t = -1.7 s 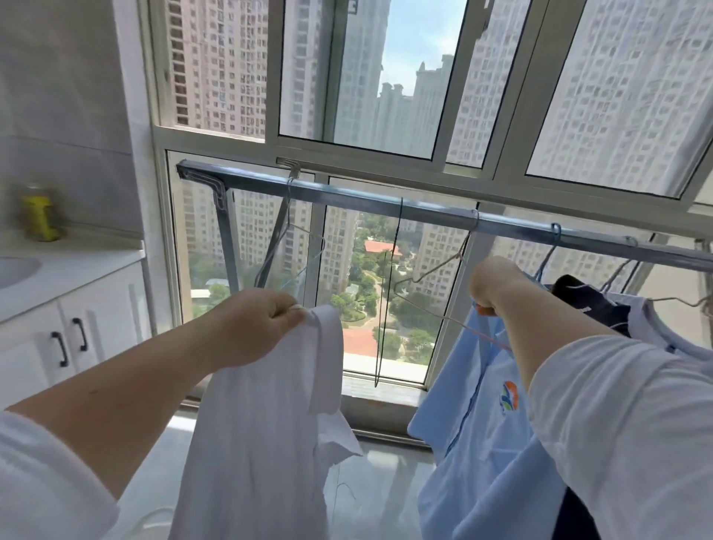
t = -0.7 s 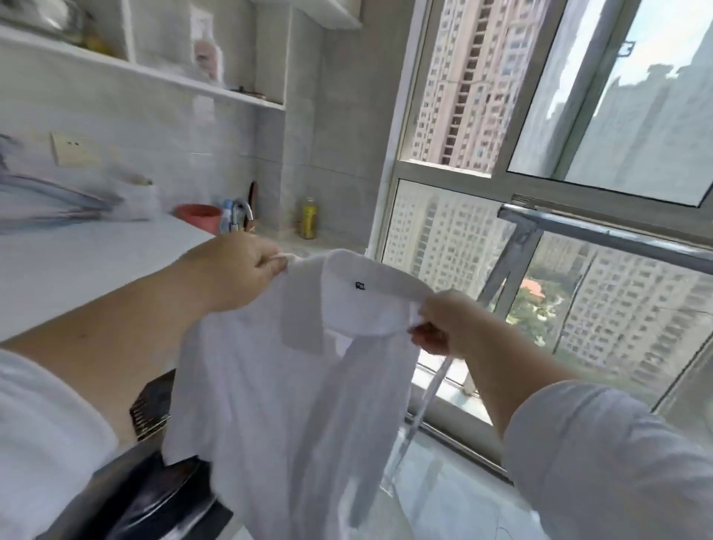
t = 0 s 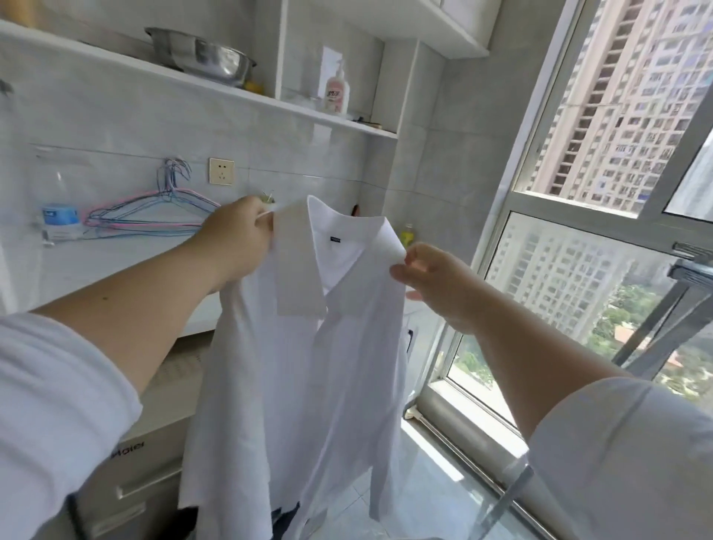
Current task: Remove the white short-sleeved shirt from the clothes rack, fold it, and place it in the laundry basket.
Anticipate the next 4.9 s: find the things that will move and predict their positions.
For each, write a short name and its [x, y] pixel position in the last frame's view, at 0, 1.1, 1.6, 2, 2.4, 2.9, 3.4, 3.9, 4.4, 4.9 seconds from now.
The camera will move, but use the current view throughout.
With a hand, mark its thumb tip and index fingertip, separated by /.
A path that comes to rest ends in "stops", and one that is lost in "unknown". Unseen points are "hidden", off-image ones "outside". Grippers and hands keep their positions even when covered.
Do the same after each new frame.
white short-sleeved shirt: [306, 367] [338, 316] [362, 322] [363, 313] [362, 317] [345, 296] [344, 276] [319, 268] [293, 264] [266, 264]
left hand: [277, 209]/[267, 227] [313, 207]/[297, 224] [354, 224]/[376, 239] [351, 237]/[351, 224] [378, 236]/[363, 219] [397, 208]/[378, 184] [348, 173]/[326, 148] [331, 157]/[319, 136] [244, 113]/[216, 86] [180, 125]/[163, 111]
right hand: [382, 268]/[392, 273] [381, 235]/[385, 255] [345, 211]/[334, 231] [370, 227]/[364, 232] [377, 238]/[369, 238] [370, 259]/[378, 231] [376, 258]/[378, 261] [334, 305]/[333, 314] [377, 234]/[389, 245] [370, 216]/[360, 213]

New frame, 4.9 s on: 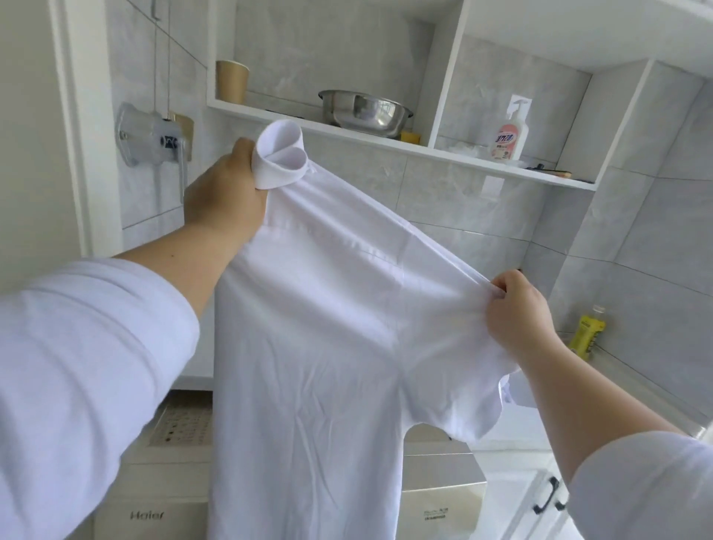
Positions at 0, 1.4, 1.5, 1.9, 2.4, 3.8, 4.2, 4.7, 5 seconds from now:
white short-sleeved shirt: [329, 345] [335, 343] [336, 350] [329, 339] [312, 349] [302, 417] [307, 412] [319, 347] [314, 336]
left hand: [260, 168]/[251, 155] [348, 304]/[348, 297] [352, 322]/[352, 312] [346, 321]/[346, 309] [314, 311]/[316, 294] [246, 464]/[243, 459] [243, 436]/[246, 435] [271, 318]/[261, 276] [274, 311]/[271, 289]
right hand: [509, 302]/[493, 294] [407, 326]/[410, 323] [412, 320]/[412, 317] [339, 281]/[332, 273] [316, 321]/[318, 308] [352, 448]/[348, 442] [370, 474]/[362, 444] [385, 339]/[404, 294] [371, 325]/[374, 294]

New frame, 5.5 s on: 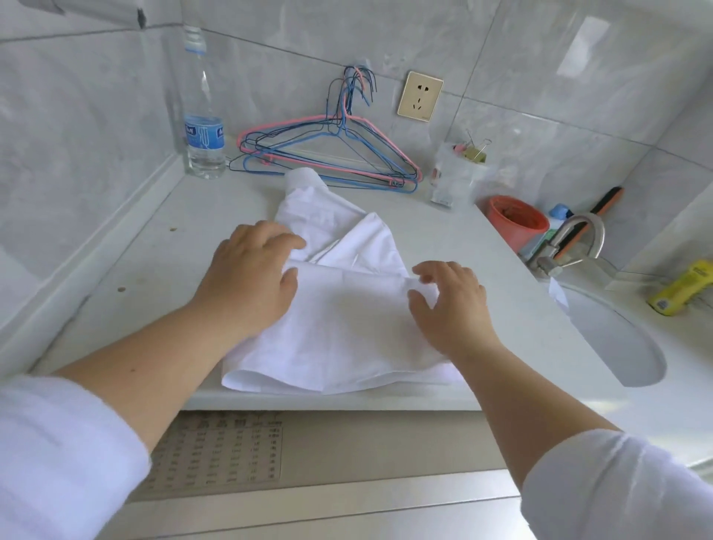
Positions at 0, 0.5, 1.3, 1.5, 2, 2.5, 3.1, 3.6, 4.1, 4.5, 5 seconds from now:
white short-sleeved shirt: [340, 301] [343, 311] [374, 276] [360, 286] [350, 290] [361, 298] outside outside outside outside outside
left hand: [298, 273]/[298, 246] [252, 389]/[312, 334] [278, 199]/[276, 180] [272, 224]/[275, 206] [308, 240]/[297, 252] [331, 260]/[334, 237] outside outside outside outside outside
right hand: [410, 290]/[414, 264] [405, 401]/[392, 341] [476, 243]/[472, 224] [439, 240]/[434, 224] [383, 265]/[395, 227] [401, 293]/[404, 284] outside outside outside outside outside

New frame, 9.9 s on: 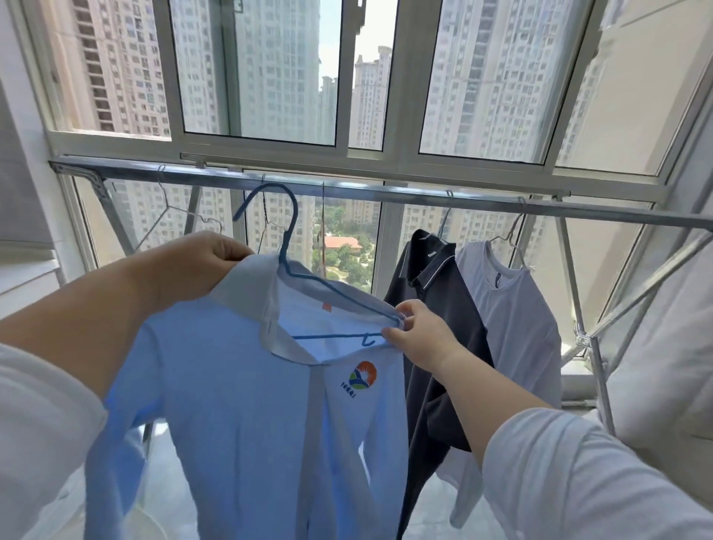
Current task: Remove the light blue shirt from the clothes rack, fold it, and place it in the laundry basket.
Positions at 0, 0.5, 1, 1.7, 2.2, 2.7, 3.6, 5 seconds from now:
light blue shirt with logo: [262, 401] [259, 402] [239, 403] [244, 397] [215, 384] [182, 399] outside outside
blue plastic hanger: [284, 306] [275, 309] [314, 316] [428, 274] [388, 242] [371, 261] hidden hidden
left hand: [263, 276]/[273, 287] [256, 262]/[260, 272] [286, 267]/[290, 281] [265, 276]/[257, 294] [241, 259]/[243, 276] [182, 248]/[195, 256] outside outside
right hand: [384, 326]/[393, 313] [397, 344]/[392, 341] [343, 284]/[339, 280] [462, 253]/[444, 241] [401, 234]/[395, 242] [341, 209]/[348, 185] outside outside

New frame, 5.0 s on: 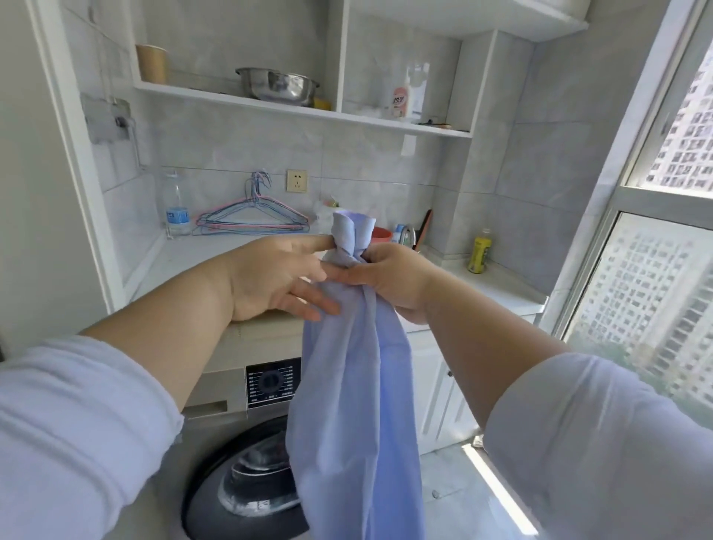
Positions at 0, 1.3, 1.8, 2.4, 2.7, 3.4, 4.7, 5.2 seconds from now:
light blue shirt with logo: [356, 390] [253, 334] [280, 289] [283, 294] [300, 302] [280, 272] [286, 283] [283, 267]
left hand: [332, 284]/[360, 255] [223, 204]/[220, 187] [239, 118]/[216, 111] [235, 110]/[208, 117] [205, 128]/[181, 146] [243, 198]/[236, 204] [300, 263]/[297, 257] [297, 251]/[295, 261]
right hand: [332, 278]/[337, 285] [326, 314]/[340, 329] [369, 295]/[379, 307] [405, 295]/[401, 294] [406, 265]/[426, 289] [347, 240]/[356, 252] [350, 279]/[363, 284] [322, 221]/[325, 225]

